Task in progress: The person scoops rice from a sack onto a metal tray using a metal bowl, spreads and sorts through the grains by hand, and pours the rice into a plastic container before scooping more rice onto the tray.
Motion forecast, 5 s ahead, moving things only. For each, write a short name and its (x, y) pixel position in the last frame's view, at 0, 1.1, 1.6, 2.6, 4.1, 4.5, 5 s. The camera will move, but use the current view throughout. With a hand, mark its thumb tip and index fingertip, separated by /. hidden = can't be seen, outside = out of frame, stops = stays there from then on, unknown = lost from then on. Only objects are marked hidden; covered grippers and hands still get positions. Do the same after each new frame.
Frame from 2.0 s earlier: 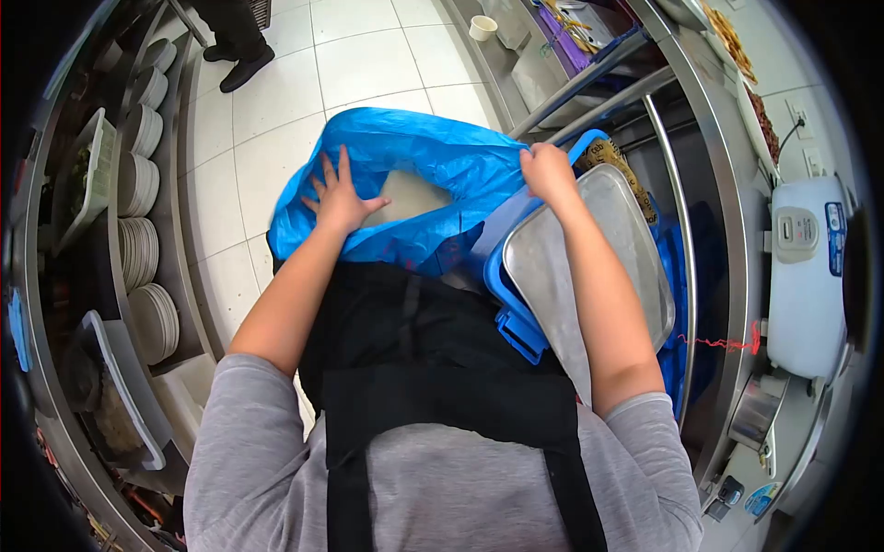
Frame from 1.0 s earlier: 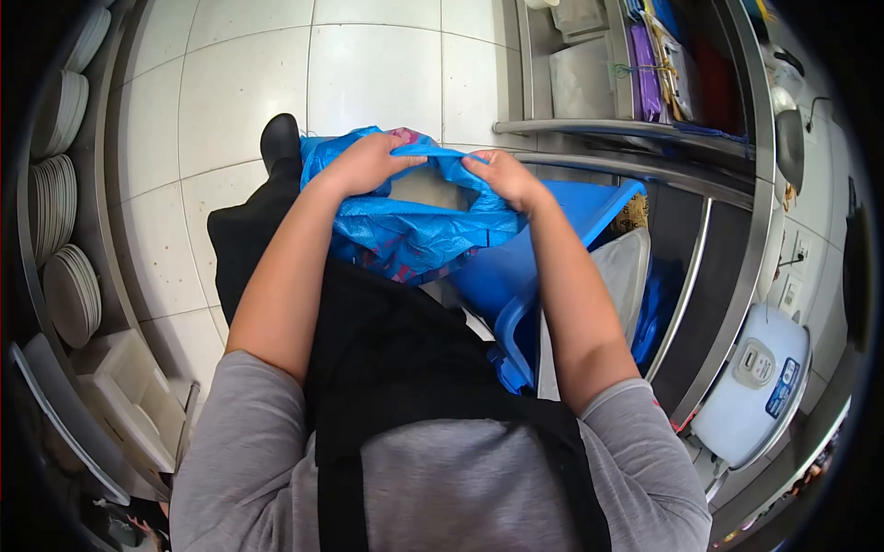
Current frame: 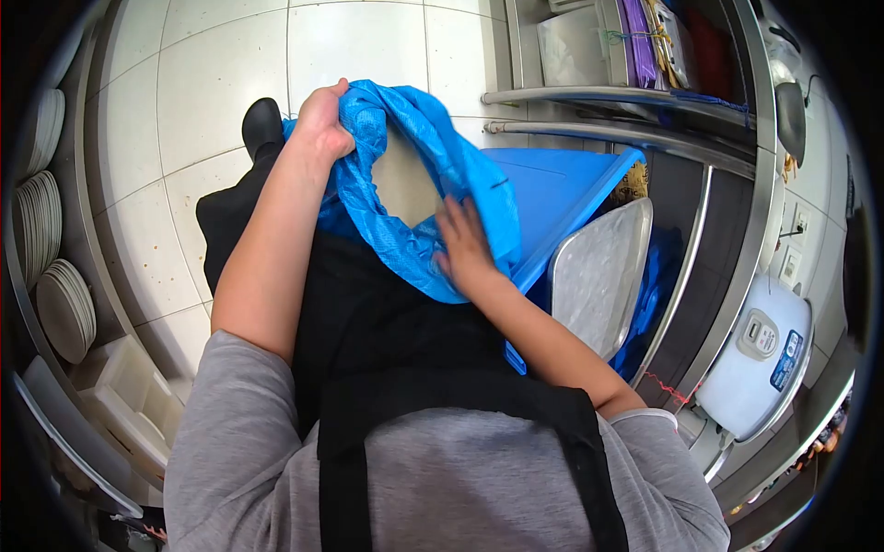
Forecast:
blue plastic rice sack: (407, 186) (401, 170) (392, 172) (393, 183) (412, 154) (405, 175) (428, 183)
left hand: (344, 81)/(365, 87) (361, 69)/(350, 59) (440, 240)/(420, 218) (401, 284)/(410, 277) (361, 151)/(380, 145) (357, 157)/(379, 152) (416, 140)/(437, 143)
right hand: (433, 268)/(435, 220) (453, 118)/(435, 134) (466, 128)/(452, 138) (425, 239)/(433, 222) (446, 220)/(458, 214) (433, 263)/(445, 256) (443, 262)/(440, 263)

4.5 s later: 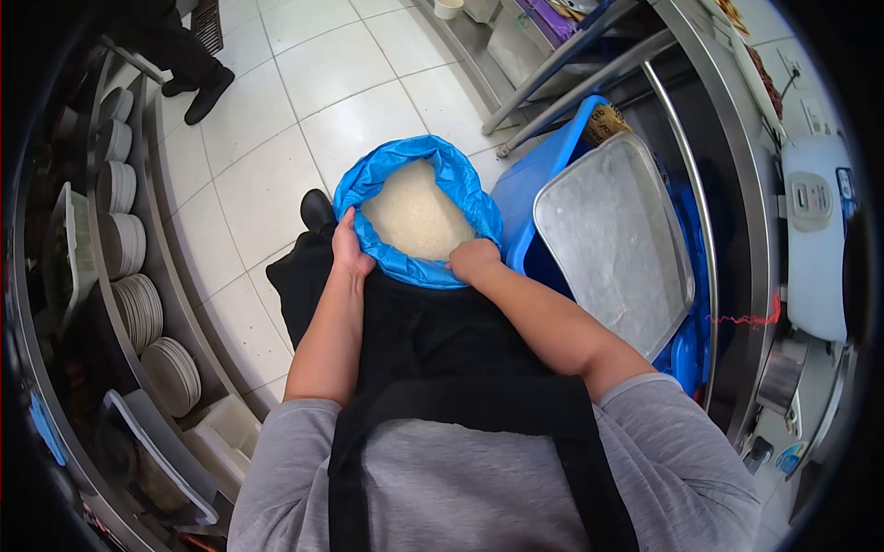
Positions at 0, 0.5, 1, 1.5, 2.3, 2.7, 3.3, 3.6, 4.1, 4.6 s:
blue plastic rice sack: (417, 213) (437, 208) (438, 206) (444, 202) (452, 210) stops
rectangular metal tray: (615, 248) (615, 248) (615, 248) (615, 248) (623, 250) (630, 255) (585, 238) (582, 233) (578, 240) (584, 244)
round metal bowl: hidden hidden outside outside (595, 246) (456, 170) (438, 206) (426, 225) (424, 208) (414, 201)
left hand: (353, 205)/(372, 198) (387, 178)/(407, 174) (385, 187)/(378, 197) (400, 183)/(365, 177) (507, 249)/(500, 211) (426, 202)/(422, 172) (413, 207)/(435, 178) (394, 223)/(410, 196) (396, 219)/(395, 190) (386, 220)/(385, 194)
right hand: (449, 269)/(462, 263) (459, 267)/(462, 271) outside (640, 44)/(638, 32) (595, 307)/(597, 297) (585, 275)/(594, 248) (620, 257)/(624, 236) stops

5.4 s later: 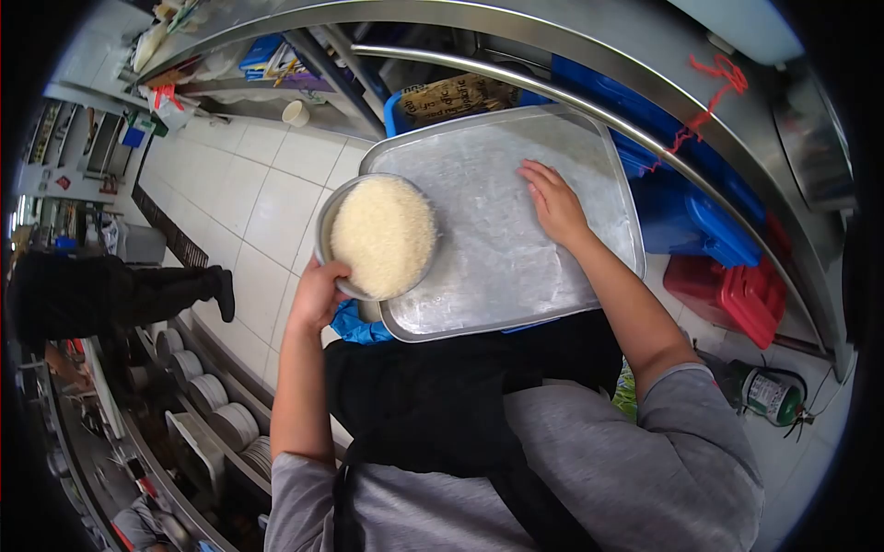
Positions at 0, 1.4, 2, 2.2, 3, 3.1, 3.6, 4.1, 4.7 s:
rectangular metal tray: (501, 224) (492, 228) (480, 227) (480, 234) (480, 247) (476, 252) (483, 250) (479, 245) (478, 243)
round metal bowl: (378, 237) (353, 299) (363, 286) stops
left hand: (346, 268)/(343, 239) (344, 325)/(318, 303) (379, 267)/(370, 250) (384, 278)/(371, 259) (377, 290)/(393, 280) (379, 294)/(393, 282) (384, 293)/(398, 280) (378, 291)/(381, 274) (387, 293)/(388, 275)
right hand: (532, 186)/(523, 171) (523, 194)/(517, 175) (420, 258)/(401, 231) (400, 213)/(390, 185) (432, 311)/(407, 289) (447, 277)/(426, 253) (419, 293)/(397, 264) (426, 334)/(402, 304) (390, 203)/(394, 169)

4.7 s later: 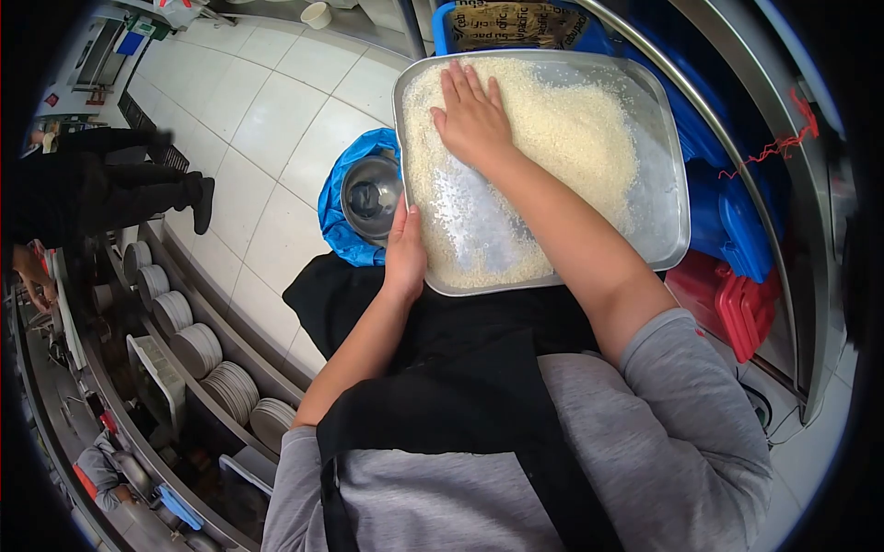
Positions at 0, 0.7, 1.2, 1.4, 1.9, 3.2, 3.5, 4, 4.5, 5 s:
right hand: (437, 106)/(448, 70) (495, 106)/(505, 70) (517, 96)/(532, 67) (479, 162)/(485, 123) unknown

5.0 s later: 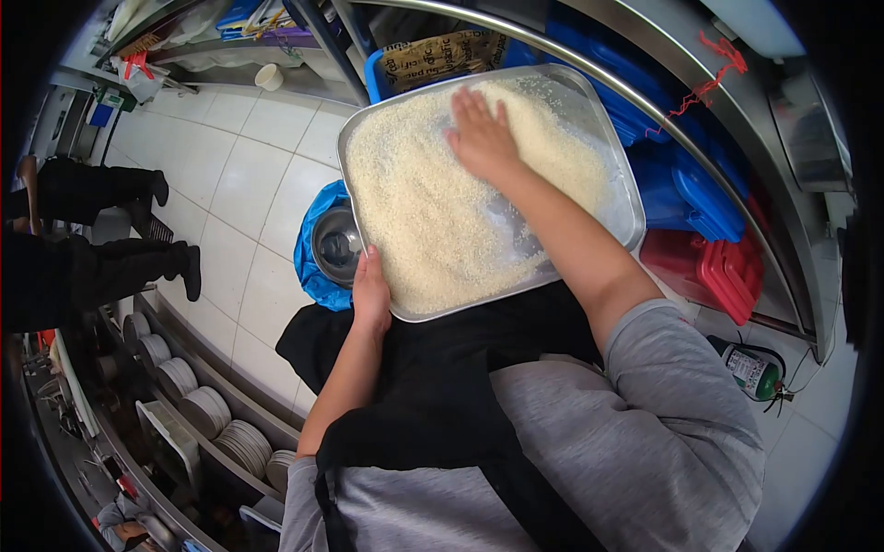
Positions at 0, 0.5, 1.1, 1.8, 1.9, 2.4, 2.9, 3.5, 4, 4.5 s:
right hand: (451, 124)/(462, 91) (519, 103)/(528, 77) (460, 155)/(466, 119) (485, 231)/(480, 191) (485, 239)/(476, 200) (536, 227)/(527, 189) (543, 160)/(547, 125) (519, 137)/(521, 106) unknown

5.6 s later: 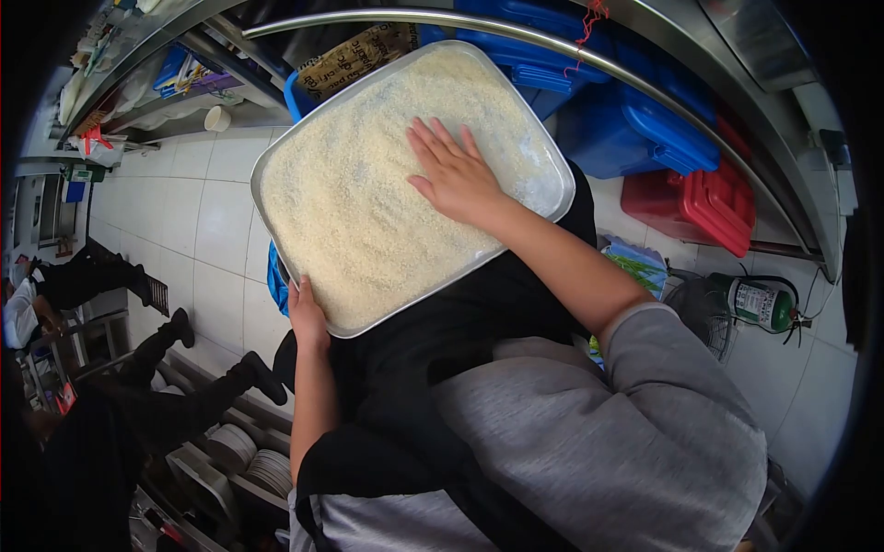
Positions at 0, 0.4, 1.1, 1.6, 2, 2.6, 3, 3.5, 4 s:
rectangular metal tray: (410, 188) (410, 186) (408, 188) (387, 207) (326, 247) (270, 232) (307, 191) (369, 155) (402, 151)
left hand: (302, 277)/(304, 266) (303, 277)/(306, 267) (301, 277)/(305, 266) (288, 303)/(298, 295) (250, 359)/(258, 349) (182, 336)/(183, 323) (220, 245)/(217, 211) (306, 217)/(286, 150) (338, 230)/(349, 159)
right hand: (415, 178)/(414, 134) (366, 185)/(363, 146) (484, 166)/(493, 126) (505, 127)/(513, 91) (509, 141)/(517, 111) (517, 162)/(526, 136) (517, 163)/(526, 136) (517, 160)/(526, 135) (494, 175)/(502, 146)

